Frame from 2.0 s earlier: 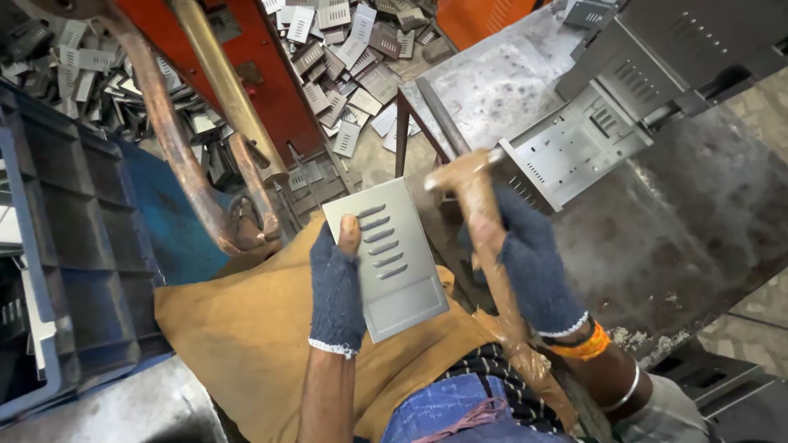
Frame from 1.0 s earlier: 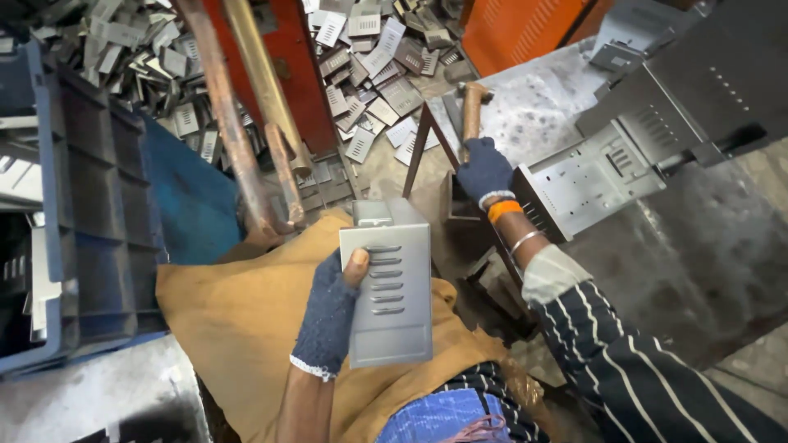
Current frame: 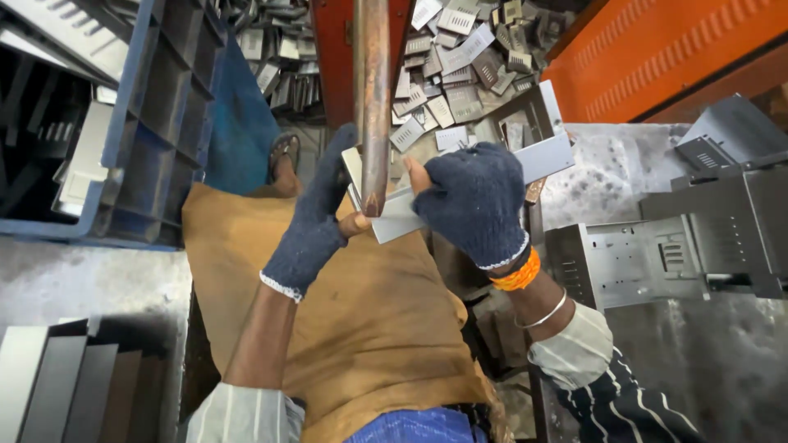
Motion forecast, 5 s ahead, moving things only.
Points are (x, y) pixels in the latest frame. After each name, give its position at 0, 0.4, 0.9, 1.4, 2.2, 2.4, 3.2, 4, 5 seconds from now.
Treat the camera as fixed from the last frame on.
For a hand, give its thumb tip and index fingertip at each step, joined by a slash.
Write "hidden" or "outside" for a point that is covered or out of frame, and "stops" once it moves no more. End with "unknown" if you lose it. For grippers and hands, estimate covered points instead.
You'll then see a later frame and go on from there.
sheet metal chassis with louvered end: (462, 187) (467, 181) (461, 170) (454, 204) (272, 197) (259, 175) (265, 168) (299, 152) (410, 297)
left hand: (375, 224)/(344, 134) (374, 223)/(353, 128) (356, 209)/(349, 124) (250, 222)/(324, 148) (344, 178)/(308, 202) (339, 167)/(293, 184) (348, 165)/(319, 181) (362, 165)/(333, 164) (507, 309)/(471, 323)
right hand: (406, 167)/(442, 199) (408, 167)/(443, 200) (410, 181)/(430, 191) (395, 221)/(417, 228) (406, 238)/(412, 177) (374, 229)/(400, 149) (380, 234)/(403, 157) (422, 186)/(424, 142) (559, 248)/(514, 261)

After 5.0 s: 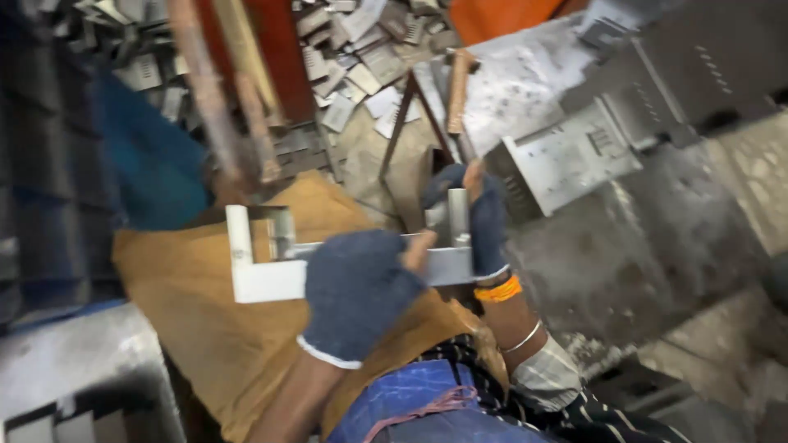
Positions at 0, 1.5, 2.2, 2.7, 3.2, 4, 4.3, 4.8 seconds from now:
sheet metal chassis with louvered end: (353, 261) (577, 160) stops
perforated sheet metal chassis: outside outside outside outside outside (185, 277) stops
left hand: (432, 238)/(408, 264) (315, 238)/(317, 232) outside (86, 403)/outside outside outside outside outside
right hand: (475, 166)/(442, 194) (328, 249)/(328, 247) (254, 321)/(238, 311) (244, 332)/(230, 321) outside (279, 281)/(269, 245) (281, 279)/(266, 243) (279, 279)/(261, 246)

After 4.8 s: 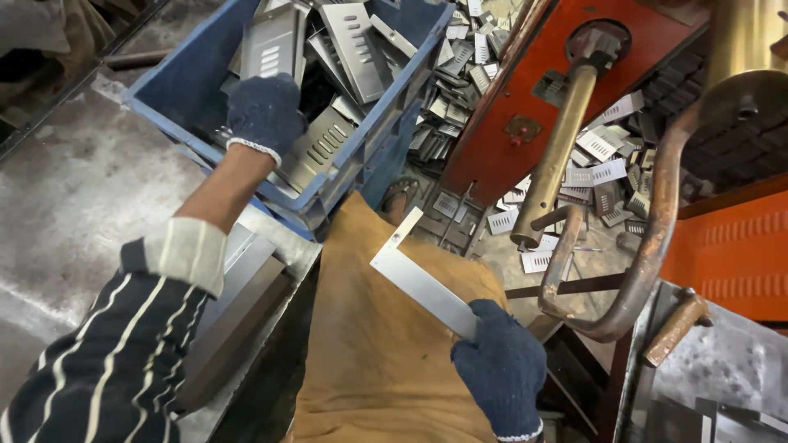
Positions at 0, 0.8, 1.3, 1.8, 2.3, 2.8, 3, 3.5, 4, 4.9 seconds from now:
perforated sheet metal chassis: (433, 295) (438, 268) (450, 279) (471, 279) outside (754, 326) (720, 311) (751, 324) (712, 318) (683, 306)
louvered metal end panel: (271, 55) (271, 58) (250, 76) (325, 255) (360, 267) (450, 256) (461, 250) (471, 254) (496, 280) (521, 281)
louvered metal end panel: hidden (308, 135) (301, 118) stops
left hand: (292, 111)/(285, 102) (285, 109)/(254, 95) (225, 126)/(192, 111) (331, 302)/(336, 241) (247, 302)/(345, 218) (410, 258)/(461, 235) (433, 239)/(485, 228) (455, 238)/(499, 240) (473, 253)/(483, 290) (508, 248)/(529, 250)
right hand: (459, 343)/(472, 309) (442, 321)/(474, 322) (444, 324)/(475, 341) (451, 325)/(483, 347) (662, 415)/(704, 395) (714, 351)/(718, 313) (687, 331)/(680, 297) (658, 340)/(652, 306) (617, 353)/(620, 316) (616, 351)/(624, 318)

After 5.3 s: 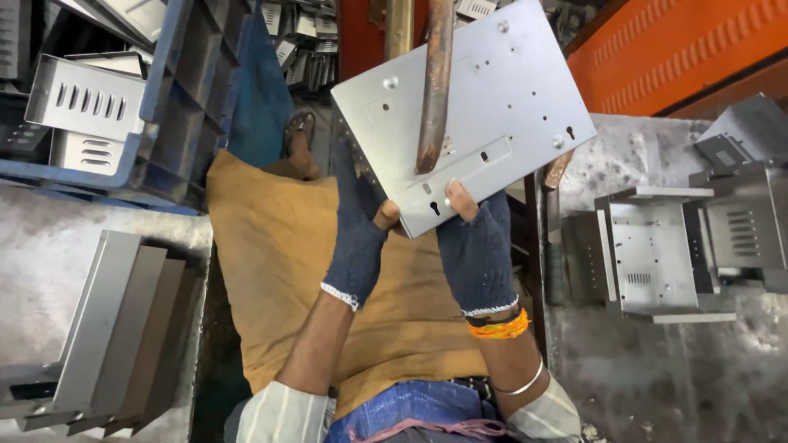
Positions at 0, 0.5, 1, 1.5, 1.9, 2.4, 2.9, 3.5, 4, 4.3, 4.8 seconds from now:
perforated sheet metal chassis: (464, 116) (463, 96) (476, 92) (473, 94) (475, 97) (486, 99) (476, 148) (497, 106) (498, 108) (502, 91) (490, 88)
louvered metal end panel: (364, 166) (366, 128) (376, 120) (372, 119) (370, 122) (380, 142) hidden hidden hidden hidden hidden
left hand: (398, 207)/(342, 133) (400, 163)/(348, 107) (405, 157)/(358, 102) (404, 153)/(355, 99) (403, 162)/(359, 97) (364, 144)/(368, 114) (330, 196)/(357, 157) (395, 169)/(407, 142) (404, 169)/(417, 143) (396, 176)/(405, 161) (437, 197)/(416, 150)
right hand: (457, 188)/(459, 156) (456, 158)/(453, 123) (463, 154)/(464, 128) (458, 156)/(467, 129) (455, 161)/(468, 132) (463, 176)/(478, 135) (515, 192)/(505, 165) (520, 134)/(562, 99) (515, 142)/(546, 104) (516, 133)/(535, 98) (523, 117)/(520, 97)

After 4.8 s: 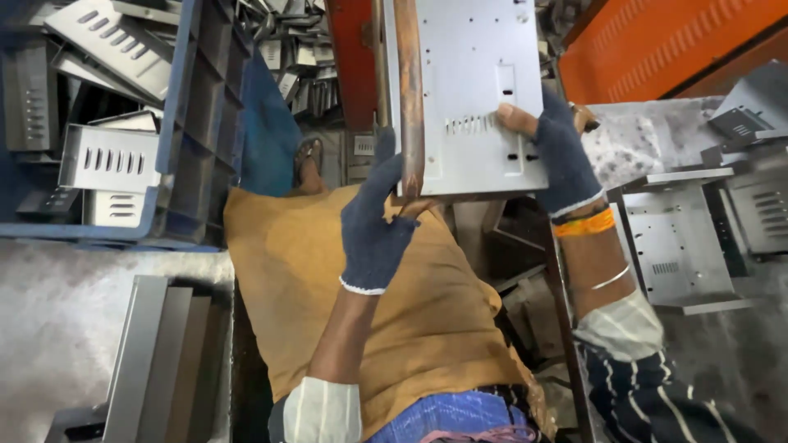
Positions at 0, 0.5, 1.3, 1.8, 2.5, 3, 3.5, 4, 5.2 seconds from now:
hammer with brown handle: (582, 121) (582, 121) (582, 121) (582, 121) (582, 121) (580, 138) (544, 291) (481, 312) (473, 330)
perforated sheet metal chassis: (468, 89) (434, 86) (381, 99) (376, 85) (430, 265) (368, 288) (384, 278) (386, 280) (356, 236)
louvered metal end panel: hidden hidden hidden hidden (423, 323) (370, 298) (385, 286) (387, 290) (355, 227)
left hand: (430, 203)/(402, 160) (427, 202)/(402, 168) (337, 214)/(316, 175) (314, 198)/(306, 179) (427, 317)/(417, 299) (344, 260)/(359, 257) (359, 246)/(375, 239) (365, 248)/(377, 240) (350, 230)/(346, 214)
right hand: (506, 112)/(503, 92) (479, 98)/(473, 66) (431, 127)/(427, 97) (433, 118)/(420, 90) (501, 192)/(509, 175) (569, 145)/(584, 140) (503, 225)/(492, 216) (487, 224)/(472, 223) (442, 278)/(432, 278)

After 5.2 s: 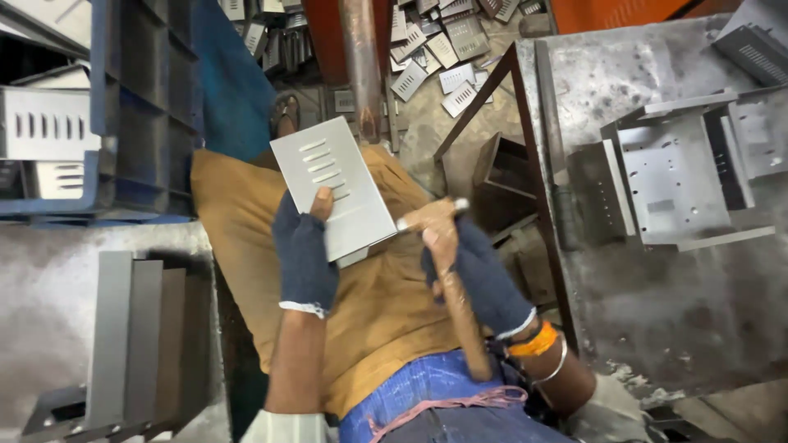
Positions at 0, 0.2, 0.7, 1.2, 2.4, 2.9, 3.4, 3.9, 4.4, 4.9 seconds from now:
hammer with brown handle: (453, 281) (493, 218) (569, 92) (557, 106) stops
perforated sheet metal chassis: (335, 197) (340, 191) (353, 235) (389, 240) (474, 101) (467, 80) (461, 118) (431, 205) (279, 205) (245, 115)
louvered metal end panel: (332, 188) (338, 186) (352, 244) (336, 277) (362, 129) (353, 114) (340, 162) (311, 230) (399, 196) (389, 119)
left hand: (327, 191)/(323, 175) (330, 188)/(328, 173) (320, 244)/(342, 229) (275, 229)/(272, 196) (371, 151)/(344, 59) (366, 135)/(322, 49) (283, 154)/(312, 86) (217, 246)/(251, 156) (324, 160)/(306, 200) (328, 97)/(294, 113)
right hand: (428, 236)/(419, 237) (477, 178)/(473, 173) (536, 128)/(558, 100) (400, 200)/(427, 217) (429, 74)/(459, 104) (415, 58)/(447, 86) (403, 103)/(437, 123) (400, 170)/(427, 203) (472, 143)/(472, 113) (370, 156)/(391, 69)

